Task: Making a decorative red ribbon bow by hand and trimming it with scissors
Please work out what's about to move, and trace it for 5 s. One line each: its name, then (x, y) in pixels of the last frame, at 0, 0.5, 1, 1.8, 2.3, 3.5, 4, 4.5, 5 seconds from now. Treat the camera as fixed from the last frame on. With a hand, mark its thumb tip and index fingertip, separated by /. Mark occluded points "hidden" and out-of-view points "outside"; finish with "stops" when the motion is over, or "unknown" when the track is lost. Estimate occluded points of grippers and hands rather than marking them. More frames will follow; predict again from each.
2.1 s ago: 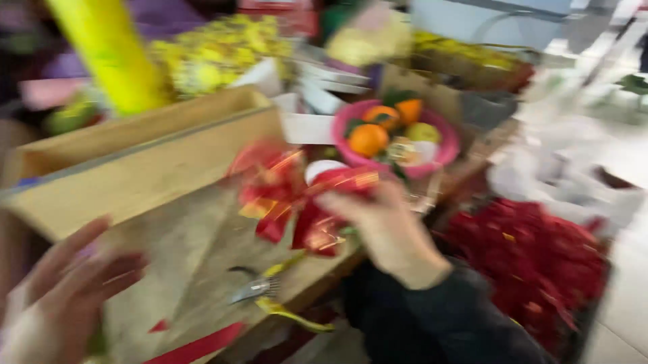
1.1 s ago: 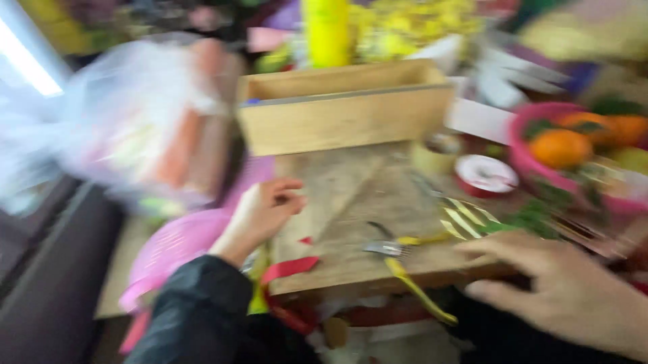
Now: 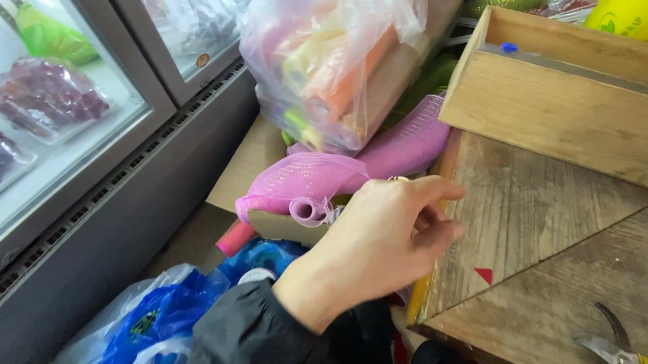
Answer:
long red ribbon with gold lettering: hidden hidden outside (612, 205) (535, 243) (541, 212) (555, 246) (541, 242) (511, 231)
left hand: (459, 228)/(466, 199) (432, 239)/(437, 205) (646, 232)/(605, 274) (541, 114)/(552, 110) (604, 264)/(586, 243) (599, 242)/(587, 252) (593, 272)/(589, 276) (594, 258)/(587, 261) (565, 237)/(556, 237)
right hand: (383, 349)/(385, 343) (337, 324)/(337, 318) outside outside (638, 228)/(617, 222) (623, 226)/(618, 211) (623, 248)/(609, 242) (617, 255)/(611, 224) (541, 240)/(538, 233)

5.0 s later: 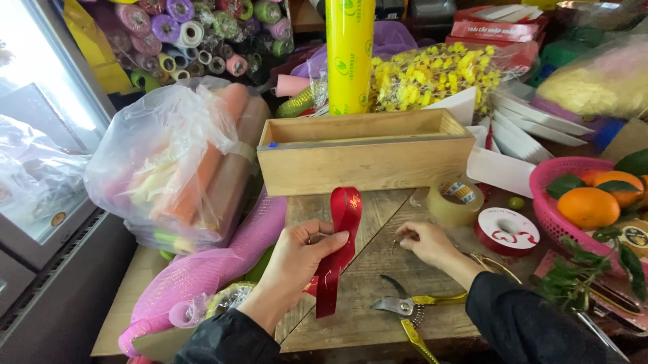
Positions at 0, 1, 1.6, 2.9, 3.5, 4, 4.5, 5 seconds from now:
long red ribbon with gold lettering: (339, 246) (329, 239) (345, 238) (363, 237) (372, 238) (387, 240) (431, 210) (547, 197)
thin gold wire: hidden (402, 224) (367, 234) (376, 238) (381, 237) (386, 237) hidden hidden
left hand: (345, 237)/(342, 239) (335, 225)/(333, 231) (354, 226)/(350, 231) (359, 232)/(355, 234) (367, 235)/(365, 236) (381, 243)/(379, 248) (396, 252)/(393, 277) (400, 319)/(395, 316)
right hand: (399, 244)/(397, 240) (404, 221)/(399, 222) (382, 238)/(381, 239) (388, 237)/(384, 238) (385, 235)/(384, 235) (386, 243)/(372, 228) (448, 191)/(442, 187) (625, 160)/(633, 166)

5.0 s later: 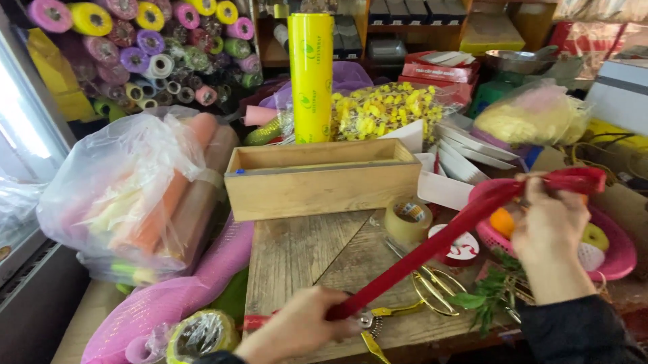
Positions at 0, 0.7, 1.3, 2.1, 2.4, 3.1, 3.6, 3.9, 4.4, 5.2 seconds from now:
long red ribbon with gold lettering: (476, 212) (363, 276) (371, 323) (359, 278) (360, 278) (354, 277) (357, 277) (360, 274) (360, 277) (388, 276)
left hand: (361, 330)/(357, 327) (307, 193)/(292, 172) (371, 289)/(372, 296) (336, 266)/(330, 255) (340, 275)/(340, 256) (343, 280)/(352, 249) (344, 283)/(349, 245) (343, 280)/(349, 243) (354, 294)/(361, 246) (325, 286)/(320, 246)
right hand: (533, 181)/(538, 186) outside outside/(336, 358) (364, 257)/(354, 267) (362, 261)/(355, 269) (356, 270)/(350, 266) (361, 265)/(357, 266) (366, 264)/(361, 266) (354, 275)/(352, 274) (376, 281)/(370, 277)

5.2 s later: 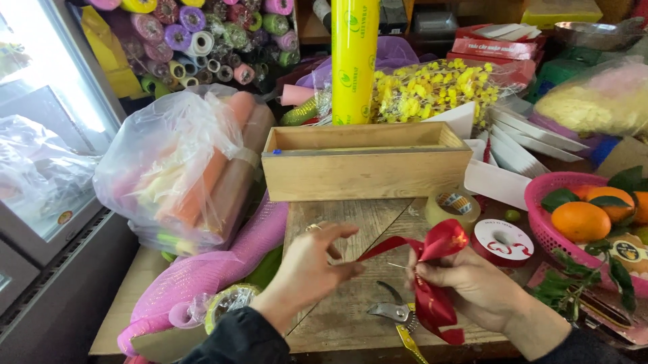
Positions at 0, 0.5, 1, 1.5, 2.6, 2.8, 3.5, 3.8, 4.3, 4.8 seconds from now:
long red ribbon with gold lettering: (430, 268) (417, 263) (414, 263) (410, 262) (406, 268) (407, 268) (505, 210) (598, 208) (380, 312) (382, 354)
left hand: (363, 272)/(359, 231) (377, 268)/(377, 238) (374, 276)/(393, 244) (376, 278)/(395, 244) (388, 282)/(399, 242) (384, 284)/(404, 244) (358, 281)/(367, 267) (377, 285)/(370, 299) (378, 255)/(372, 297) (429, 316)/(423, 322)
right hand: (417, 272)/(411, 266) (412, 265)/(405, 267) (409, 264)/(411, 264) (397, 266)/(397, 265) (391, 266)/(395, 263) (391, 267)/(390, 255) (499, 198)/(502, 197) (585, 194)/(585, 198) (376, 337)/(381, 346) (361, 318)/(354, 305)

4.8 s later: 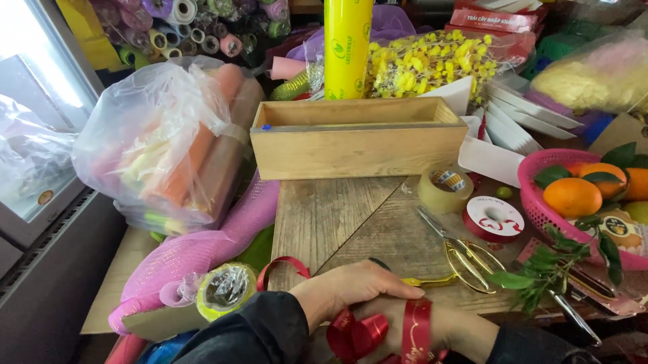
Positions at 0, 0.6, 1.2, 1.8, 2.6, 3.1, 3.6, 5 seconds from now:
long red ribbon with gold lettering: (375, 329) (404, 246) (405, 244) (401, 244) (403, 246) (432, 239) (436, 253) (410, 240)
left hand: (422, 292)/(416, 297) (351, 221)/(336, 214) (376, 245)/(383, 221) (380, 249)/(393, 222) (389, 257)/(391, 220) (377, 247)/(376, 215) (380, 230)/(385, 229) (385, 248)/(393, 224)
right hand: (354, 295)/(347, 282) (397, 241)/(398, 236) (405, 236)/(401, 234) (395, 238)/(393, 238) (390, 241)/(388, 233) (420, 237)/(414, 233) (422, 258)/(418, 260) (403, 240)/(403, 240)

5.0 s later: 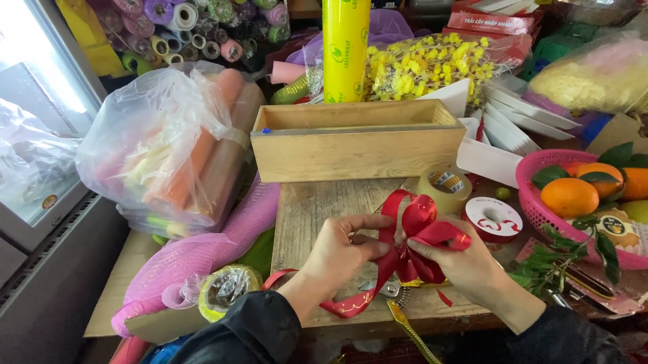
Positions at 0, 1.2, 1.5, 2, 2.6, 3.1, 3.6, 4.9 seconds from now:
long red ribbon with gold lettering: (410, 241) (420, 228) (530, 174) (395, 302) (372, 323) (394, 240) (392, 242) (391, 249)
left hand: (385, 249)/(393, 225) (391, 266)/(385, 216) (354, 272)/(358, 269) (360, 183)/(356, 167) (392, 257)/(399, 266) (360, 231)/(341, 219) (363, 244)/(367, 213) (383, 259)/(392, 230)
right hand: (403, 241)/(403, 241) (413, 226)/(418, 222) (517, 163)/(527, 155) (374, 283)/(379, 284) (359, 300)/(360, 301) (379, 234)/(390, 234) (381, 242)/(387, 240) (383, 250)/(381, 241)

